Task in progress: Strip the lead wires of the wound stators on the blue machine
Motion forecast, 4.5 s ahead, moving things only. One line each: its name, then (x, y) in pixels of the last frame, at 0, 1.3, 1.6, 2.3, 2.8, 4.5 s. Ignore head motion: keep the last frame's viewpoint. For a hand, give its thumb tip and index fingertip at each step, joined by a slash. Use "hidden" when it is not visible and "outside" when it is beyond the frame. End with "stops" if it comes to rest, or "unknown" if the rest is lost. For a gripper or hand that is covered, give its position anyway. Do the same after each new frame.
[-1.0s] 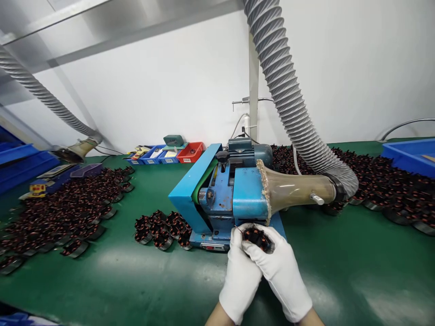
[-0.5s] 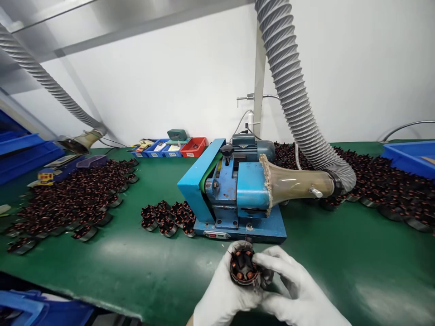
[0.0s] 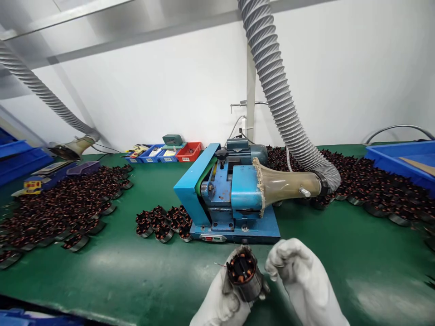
copper-wound stator: (244, 275) (263, 289) (252, 271) (247, 228) (247, 230) (92, 234)
copper-wound stator: (164, 232) (164, 232) (164, 232) (164, 232) (164, 232) (182, 272)
right hand: (278, 264)/(273, 262) (266, 246)/(265, 259) (278, 238)/(273, 230) (244, 224)/(245, 218) (243, 227)/(245, 219) unknown

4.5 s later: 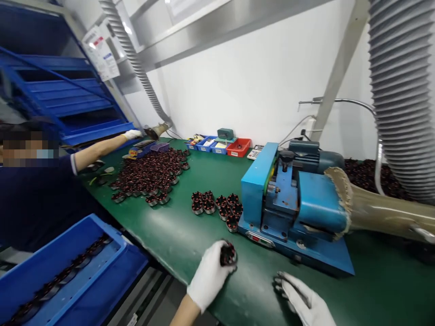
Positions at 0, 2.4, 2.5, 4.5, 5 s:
copper-wound stator: (228, 255) (342, 263) (344, 273) (337, 252) (345, 309)
left hand: (229, 261)/(227, 243) (320, 263)/(309, 243) (326, 280)/(310, 250) (322, 253)/(317, 244) outside/(313, 279)

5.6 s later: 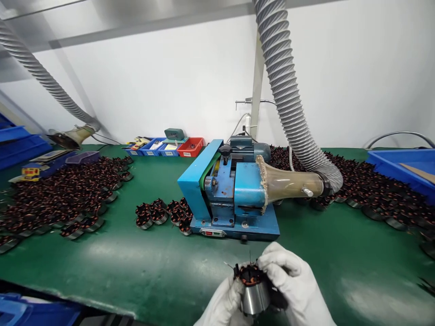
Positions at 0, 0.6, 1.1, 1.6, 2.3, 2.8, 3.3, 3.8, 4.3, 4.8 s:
copper-wound stator: (253, 287) (256, 292) (266, 309) (255, 271) (249, 220) (241, 258) (180, 270) (95, 245) (77, 234) (77, 234)
copper-wound stator: (143, 218) (143, 218) (143, 218) (143, 218) (143, 218) (143, 218) (143, 218) (143, 218) (175, 272) (244, 284)
left hand: (242, 278)/(257, 265) (249, 292)/(264, 275) outside/(265, 284) (272, 287)/(254, 247) (256, 223)/(244, 214) (252, 270)/(232, 237) (170, 255)/(203, 262) (119, 243)/(105, 237) (177, 277)/(165, 252) (254, 285)/(246, 266)
right hand: (267, 261)/(266, 270) (271, 246)/(267, 255) (284, 241)/(276, 242) (271, 229)/(267, 229) (245, 218)/(247, 214) (241, 266)/(249, 238) unknown

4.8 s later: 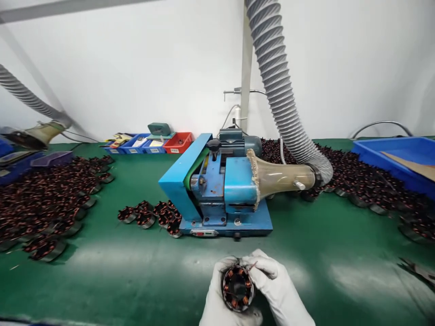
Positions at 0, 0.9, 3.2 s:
copper-wound stator: (238, 288) (244, 218) (248, 286)
right hand: (247, 270)/(241, 274) (234, 212)/(237, 212) (255, 267)/(255, 260)

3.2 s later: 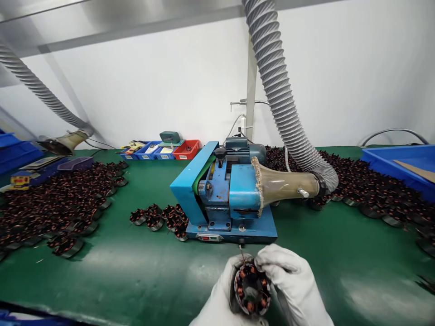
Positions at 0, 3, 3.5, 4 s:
copper-wound stator: (251, 289) (234, 282) (242, 292) (249, 284)
left hand: (247, 270)/(249, 262) (233, 250)/(237, 272) (252, 305)/(243, 265) (259, 291)/(246, 251)
right hand: (258, 270)/(258, 263) (258, 302)/(251, 274) (266, 325)/(249, 258) (283, 246)/(276, 234)

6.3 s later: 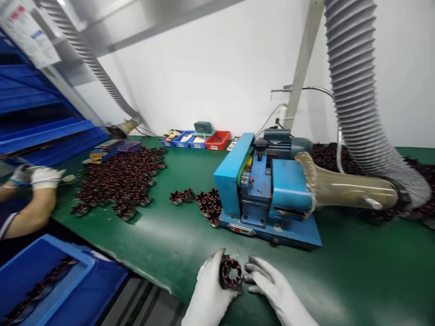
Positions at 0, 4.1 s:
copper-wound stator: (231, 273) (331, 281)
left hand: (229, 287)/(224, 252) (287, 283)/(289, 252)
right hand: (253, 269)/(247, 260) (293, 299)/(302, 259)

